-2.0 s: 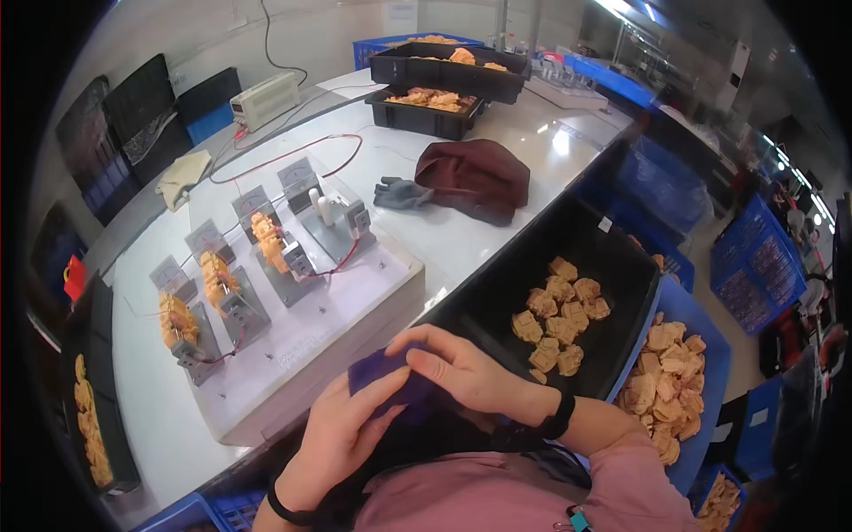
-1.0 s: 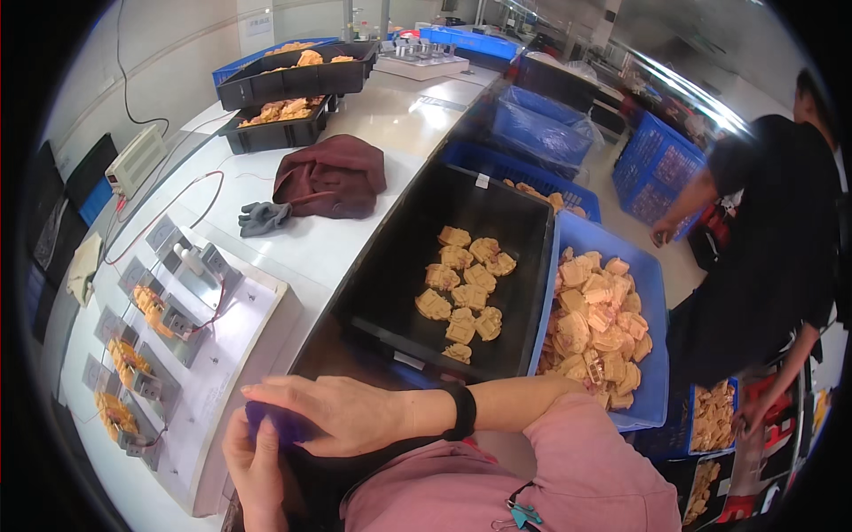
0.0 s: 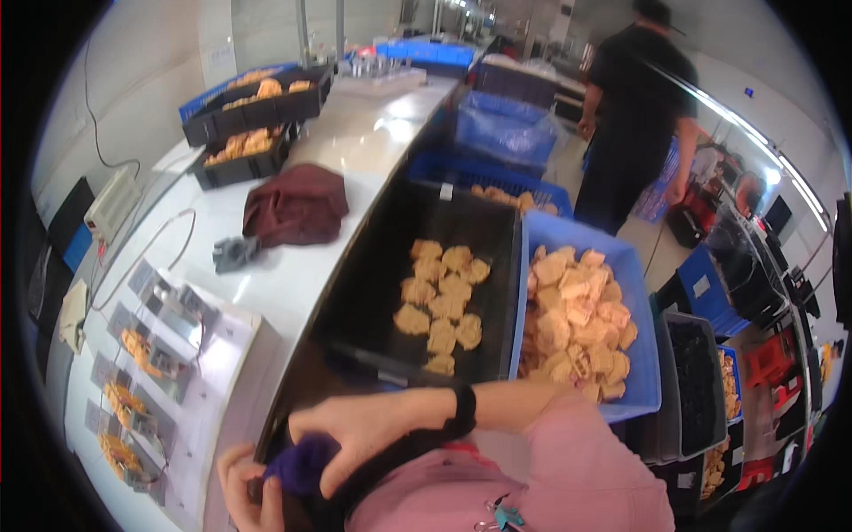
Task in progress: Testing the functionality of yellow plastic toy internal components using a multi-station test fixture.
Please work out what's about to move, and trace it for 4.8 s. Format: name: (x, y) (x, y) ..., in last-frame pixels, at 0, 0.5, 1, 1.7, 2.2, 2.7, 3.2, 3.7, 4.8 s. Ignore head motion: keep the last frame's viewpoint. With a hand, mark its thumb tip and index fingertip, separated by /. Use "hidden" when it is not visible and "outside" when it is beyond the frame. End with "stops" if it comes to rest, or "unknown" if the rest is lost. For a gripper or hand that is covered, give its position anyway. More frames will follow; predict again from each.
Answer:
purple cloth: (301, 463) (328, 358) (289, 495) (263, 466) (257, 256) (283, 275) stops
left hand: (271, 481)/(268, 465) (286, 504)/(256, 477) (296, 518)/(228, 473) (297, 518)/(228, 455) outside/(215, 530) outside (189, 527)/(175, 517) (206, 514)/(196, 510) (204, 509)/(193, 504)
right hand: (331, 490)/(308, 445) (319, 350)/(307, 322) (302, 492)/(262, 476) (271, 490)/(246, 453) (252, 290)/(245, 246) (251, 375)/(243, 371) (216, 407)/(199, 406) (207, 451)/(198, 446) (210, 448)/(200, 445)

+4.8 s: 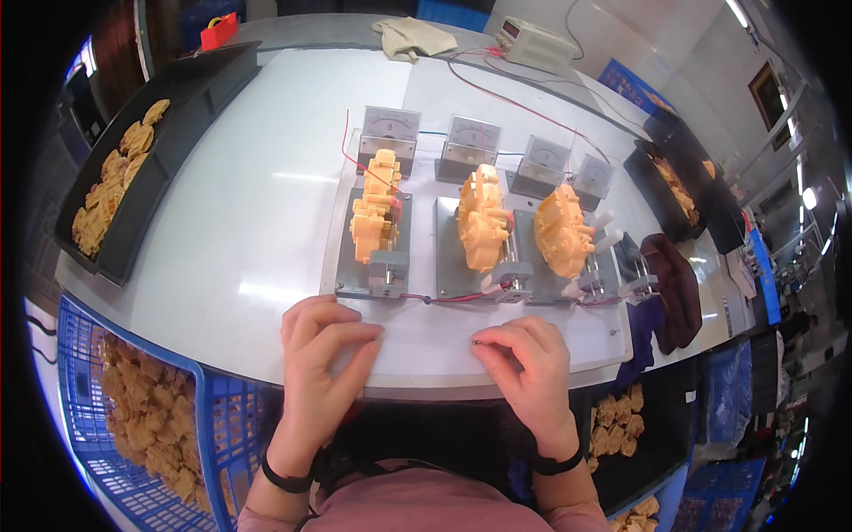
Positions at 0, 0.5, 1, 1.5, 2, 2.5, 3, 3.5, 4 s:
left hand: (371, 350)/(371, 336) (364, 345)/(363, 333) (356, 347)/(354, 337) (353, 349)/(350, 341) (341, 319)/(332, 310) (349, 318)/(341, 308) (349, 316)/(340, 305) (344, 315)/(334, 298) (347, 312)/(335, 294)
right hand: (480, 348)/(484, 339) (607, 336)/(610, 328) (559, 337)/(562, 331) (558, 337)/(560, 329) (542, 335)/(548, 333) (540, 327)/(544, 324) (568, 311)/(576, 304) (570, 312)/(575, 308) (559, 306)/(558, 302)

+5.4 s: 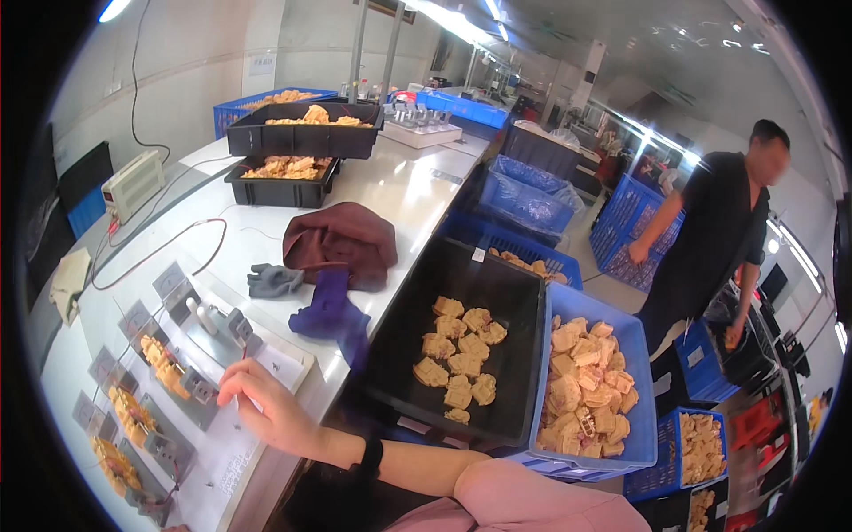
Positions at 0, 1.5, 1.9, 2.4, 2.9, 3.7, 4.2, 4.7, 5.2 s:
left hand: (188, 531)/(180, 528) outside/(202, 531) (212, 529)/(200, 526) (212, 530)/(204, 528) (209, 529)/(199, 527) outside outside outside (202, 531)/(196, 530)
right hand: (245, 400)/(227, 401) (261, 391)/(264, 404) (269, 384)/(268, 392) (262, 386)/(263, 393) (226, 515)/(216, 512) (205, 518)/(188, 521) (207, 520)/(189, 523) (198, 526)/(180, 515) (204, 519)/(184, 506)

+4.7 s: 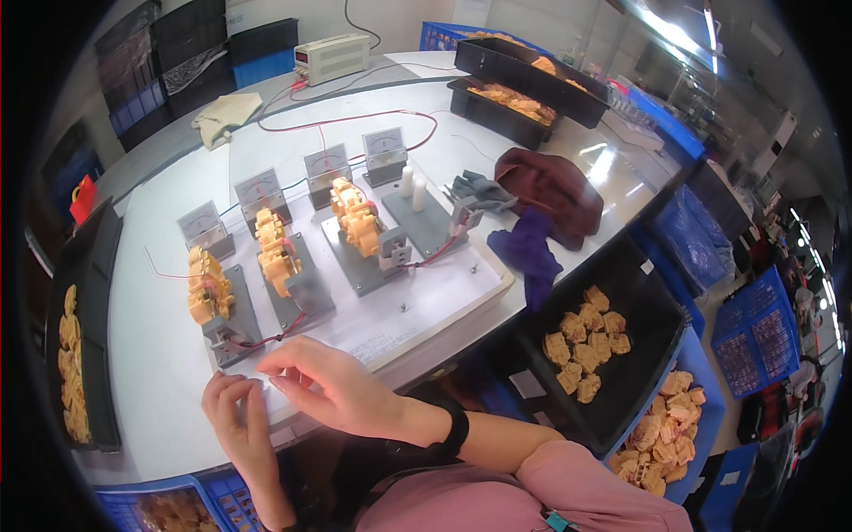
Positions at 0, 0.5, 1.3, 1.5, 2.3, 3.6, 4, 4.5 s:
left hand: (254, 393)/(249, 390) (267, 390)/(261, 385) (270, 384)/(263, 379) unknown
right hand: (280, 386)/(265, 367) (292, 382)/(278, 360) outside outside (279, 376)/(268, 329) (279, 377)/(272, 332) (279, 378)/(270, 332) (267, 375)/(258, 324)

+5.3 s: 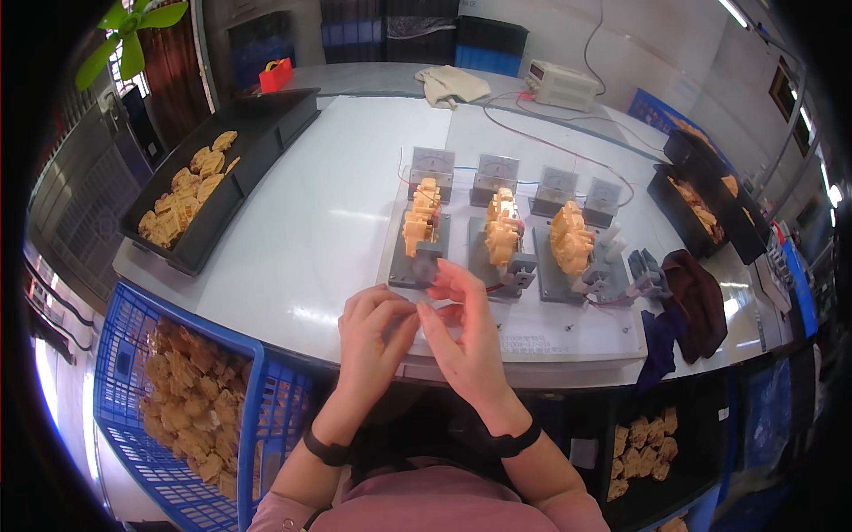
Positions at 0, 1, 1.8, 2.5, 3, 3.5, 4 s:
left hand: (416, 321)/(411, 310) (433, 320)/(426, 309) (439, 310)/(432, 306) stops
right hand: (423, 313)/(439, 266) (445, 307)/(465, 255) (457, 291)/(468, 247) (452, 287)/(465, 241) (448, 285)/(457, 239) (450, 284)/(462, 238) (455, 288)/(468, 242)

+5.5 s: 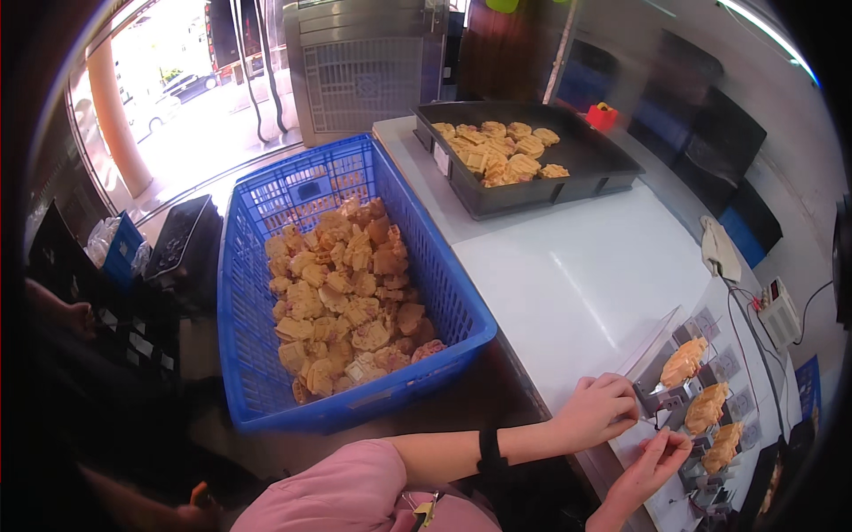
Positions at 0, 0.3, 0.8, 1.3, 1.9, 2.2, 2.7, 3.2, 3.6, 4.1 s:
left hand: (626, 426)/(626, 421) (626, 426)/(627, 421) (593, 393)/(597, 382) (621, 406)/(630, 382) (615, 391)/(620, 372) (618, 397)/(624, 377) (623, 401)/(630, 380) (612, 396)/(615, 379) (609, 417)/(617, 408) (593, 387)/(603, 376)
right hand: (668, 434)/(666, 437) (665, 434)/(663, 442) (640, 409)/(634, 419) (649, 399)/(642, 406) (642, 391)/(638, 396) (638, 390)/(639, 393) (641, 408)/(649, 406) (644, 407)/(656, 399) (672, 454)/(691, 442) (645, 453)/(650, 455)

